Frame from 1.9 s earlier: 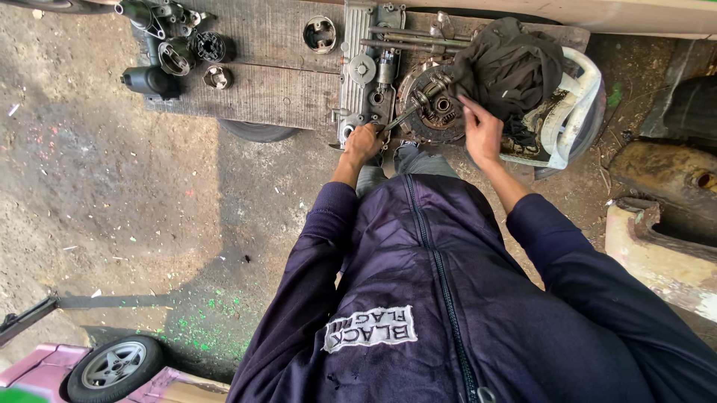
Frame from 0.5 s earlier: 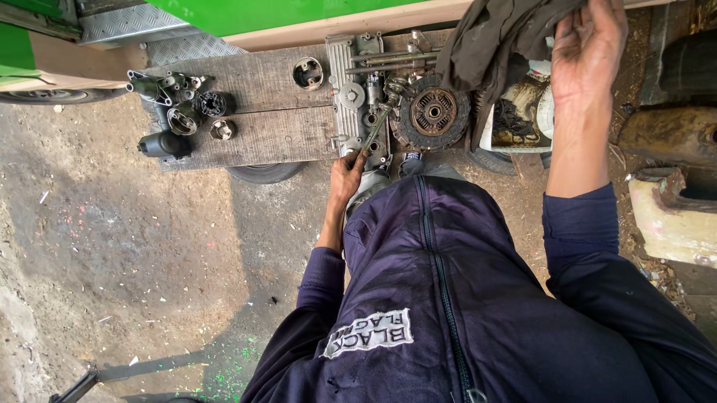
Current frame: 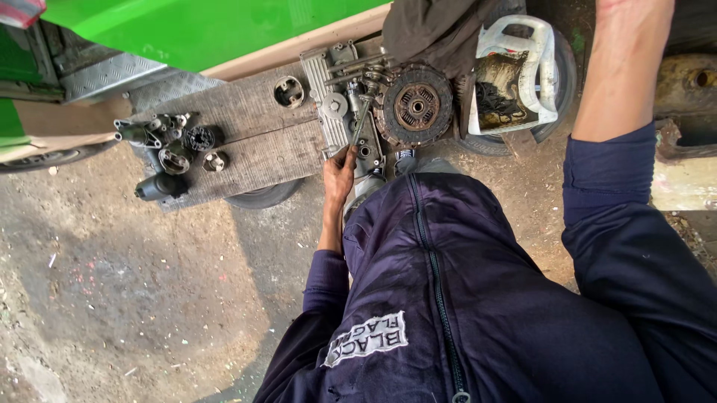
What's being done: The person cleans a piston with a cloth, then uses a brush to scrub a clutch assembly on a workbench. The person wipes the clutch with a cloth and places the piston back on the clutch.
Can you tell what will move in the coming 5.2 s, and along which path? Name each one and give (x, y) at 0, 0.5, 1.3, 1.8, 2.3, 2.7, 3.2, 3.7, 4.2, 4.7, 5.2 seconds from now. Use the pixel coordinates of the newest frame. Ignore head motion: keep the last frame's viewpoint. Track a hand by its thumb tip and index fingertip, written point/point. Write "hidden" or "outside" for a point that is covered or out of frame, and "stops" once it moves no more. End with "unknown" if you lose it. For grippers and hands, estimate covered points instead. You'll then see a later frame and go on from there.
long metal shaft: (363, 116) (386, 103) (385, 85) stops
left hand: (354, 146)/(356, 146) (375, 131)/(376, 132) (380, 95)/(372, 94) (367, 88)/(365, 90) (349, 87)/(351, 67) (345, 103)/(339, 75) (375, 142)/(372, 127) (375, 158)/(367, 145) (334, 190)/(329, 177) (296, 214)/(291, 203) (257, 216)/(253, 208)

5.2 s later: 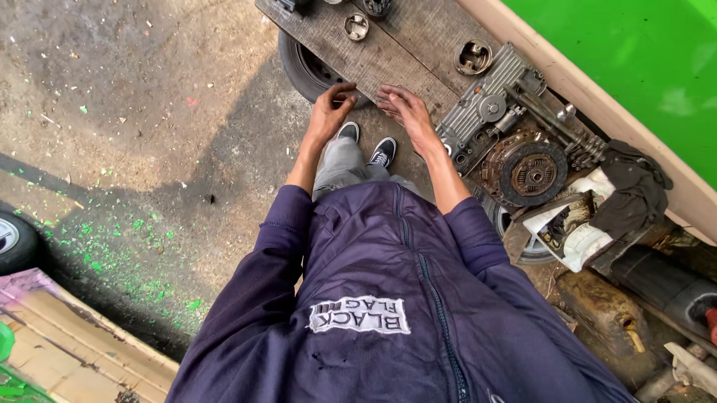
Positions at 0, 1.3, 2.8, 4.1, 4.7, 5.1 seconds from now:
small metal piston: (356, 27) (355, 45) (534, 188) (535, 180) (538, 184) (531, 181)
wooden wire brush: hidden hidden hidden (567, 189) (579, 201) (534, 208)
left hand: (352, 102)/(351, 88) (372, 64)/(331, 47) (525, 181)/(512, 175) (512, 190)/(526, 153) (517, 191)/(533, 155) (509, 190)/(530, 155)
right hand: (393, 97)/(383, 91) (419, 95)/(413, 94) (532, 211)/(525, 201) (546, 192)/(563, 193) (568, 200)/(585, 201) (552, 192)/(536, 190)

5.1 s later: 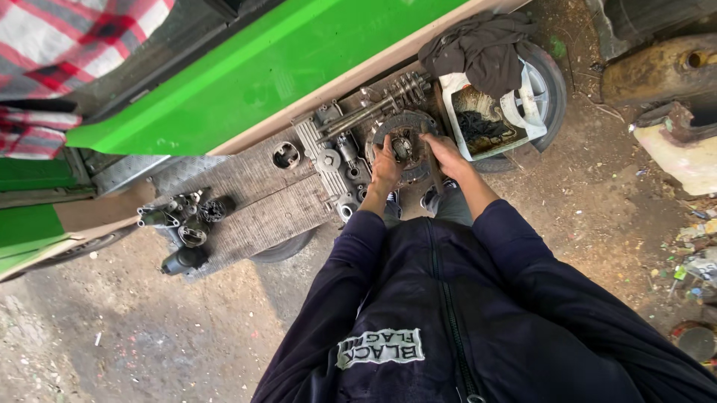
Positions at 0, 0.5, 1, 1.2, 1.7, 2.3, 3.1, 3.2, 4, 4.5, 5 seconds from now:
wooden wire brush: (429, 154) (437, 137) (416, 147) (418, 144) (422, 144) (429, 140) (423, 134) (421, 134) (426, 134) (419, 133) (429, 135)
left hand: (409, 163)/(385, 132) (403, 161)/(384, 126) (398, 162)/(382, 127) (402, 162)/(382, 128) (386, 156)/(385, 130) (399, 160)/(382, 130) (399, 155)/(382, 125) (396, 155)/(382, 126) (402, 156)/(382, 124) stops
right hand: (421, 134)/(417, 143) (435, 154)/(435, 146) (424, 160)/(431, 143) (422, 162)/(431, 142) (427, 157)/(431, 142) (432, 155)/(439, 139) stops

